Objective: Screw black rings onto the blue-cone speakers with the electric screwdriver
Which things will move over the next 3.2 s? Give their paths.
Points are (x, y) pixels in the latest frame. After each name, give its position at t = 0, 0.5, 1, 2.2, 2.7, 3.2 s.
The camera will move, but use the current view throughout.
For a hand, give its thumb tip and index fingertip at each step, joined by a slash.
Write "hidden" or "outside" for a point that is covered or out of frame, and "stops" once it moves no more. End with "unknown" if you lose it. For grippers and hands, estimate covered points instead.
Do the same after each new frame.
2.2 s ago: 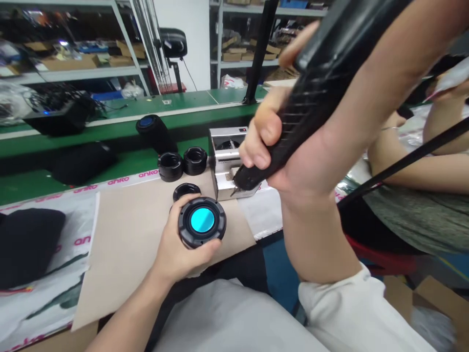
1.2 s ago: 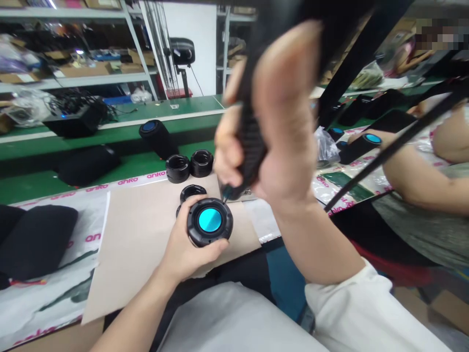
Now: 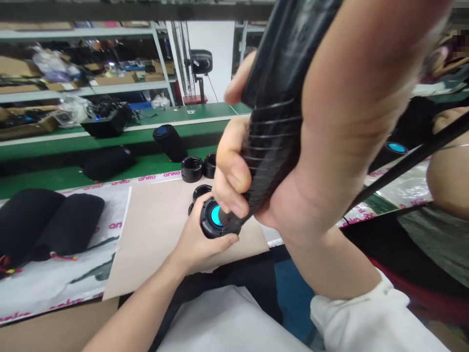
black speaker with blue cone: (216, 219) (213, 231) (219, 221) stops

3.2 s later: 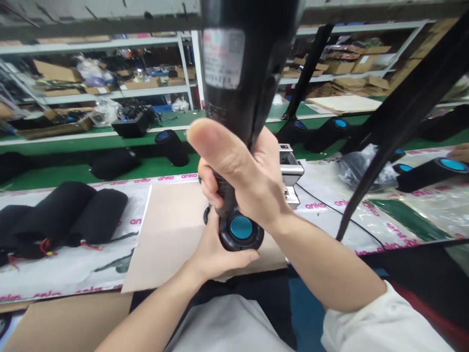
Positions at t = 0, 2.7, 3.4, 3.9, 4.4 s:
black electric screwdriver: hidden hidden hidden (261, 218) (226, 200)
black speaker with blue cone: (240, 230) (100, 171) stops
black speaker with blue cone: (171, 147) (158, 204) (158, 207) (159, 226) (162, 233)
black plastic ring: (221, 200) (221, 200) (221, 200) (221, 200) (216, 212)
left hand: (261, 254)/(234, 201) (173, 210)/(128, 184) (172, 211)/(148, 185) (180, 232)/(148, 210) (181, 242)/(153, 208)

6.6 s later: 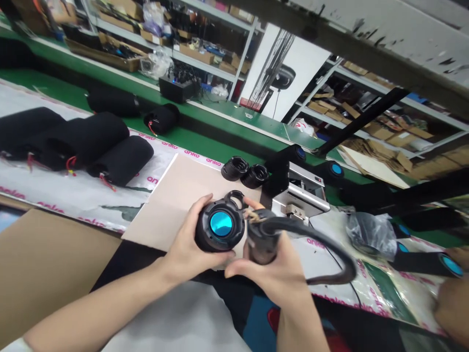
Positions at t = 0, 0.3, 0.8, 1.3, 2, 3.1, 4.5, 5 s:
black electric screwdriver: (289, 243) (311, 252) (287, 250) (268, 245) (261, 237) (419, 292) (380, 204) outside
black speaker with blue cone: (219, 227) (223, 234) (225, 236) (224, 233) (224, 232) (238, 239) (257, 241) (260, 240)
black plastic ring: (223, 225) (265, 229) (244, 235) (227, 232) (225, 230) (243, 239) (267, 242) (269, 241)
left hand: (233, 252)/(209, 196) (233, 264)/(222, 198) (228, 270)/(238, 209) (230, 271)/(230, 201) (233, 269)/(231, 202) (246, 264)/(240, 212) (266, 258)/(262, 215) (267, 261)/(267, 215)

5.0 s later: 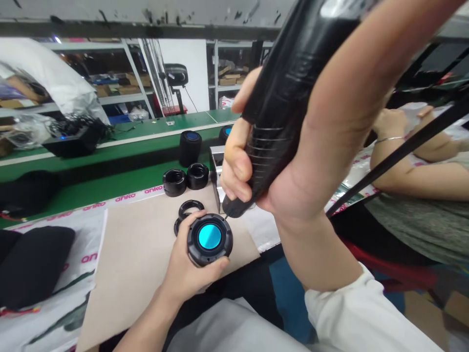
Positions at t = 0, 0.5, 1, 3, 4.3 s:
black electric screwdriver: (282, 108) (275, 124) (271, 132) hidden hidden

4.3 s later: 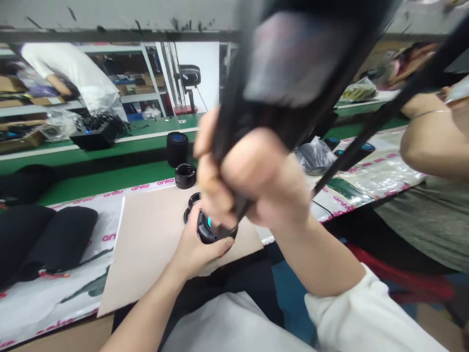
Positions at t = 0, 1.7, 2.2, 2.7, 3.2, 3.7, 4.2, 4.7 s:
black electric screwdriver: (264, 108) hidden (165, 96) (314, 178) (283, 217) (282, 215) (228, 208) (207, 200)
black speaker with blue cone: (214, 225) (217, 221) (214, 221) (144, 200) (82, 196) outside stops
black speaker with blue cone: (177, 148) (177, 148) (177, 148) (177, 148) (177, 148) (135, 104) (158, 233) (168, 234)
black plastic ring: (214, 223) (219, 222) (218, 221) (140, 182) hidden hidden hidden hidden
left hand: (233, 237)/(216, 203) (234, 238)/(213, 200) (235, 244)/(205, 199) (161, 208)/(140, 189) (127, 145)/(114, 140) (161, 151)/(143, 136) (167, 252)/(149, 207) (182, 250)/(153, 215)

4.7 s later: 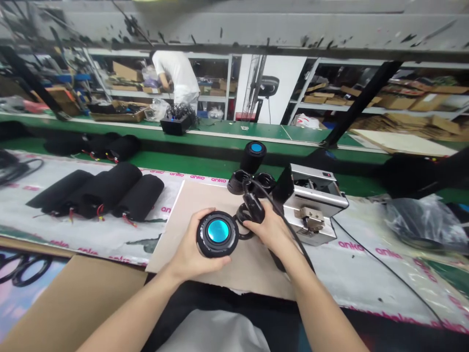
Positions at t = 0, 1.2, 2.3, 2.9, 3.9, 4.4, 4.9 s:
black electric screwdriver: (260, 217) (257, 225) (285, 238) (445, 198) hidden hidden (428, 183)
black speaker with blue cone: (217, 235) (222, 234) (229, 239) (295, 266) (294, 253) stops
black plastic ring: (246, 216) (228, 232) (224, 235) (277, 260) (277, 249) stops
left hand: (229, 259)/(213, 212) (235, 267)/(230, 206) (239, 260)/(228, 212) (294, 288)/(281, 235) (298, 276)/(279, 224) stops
right hand: (246, 221)/(252, 204) (235, 252)/(235, 207) (255, 244)/(261, 210) (467, 176)/(403, 188) unknown

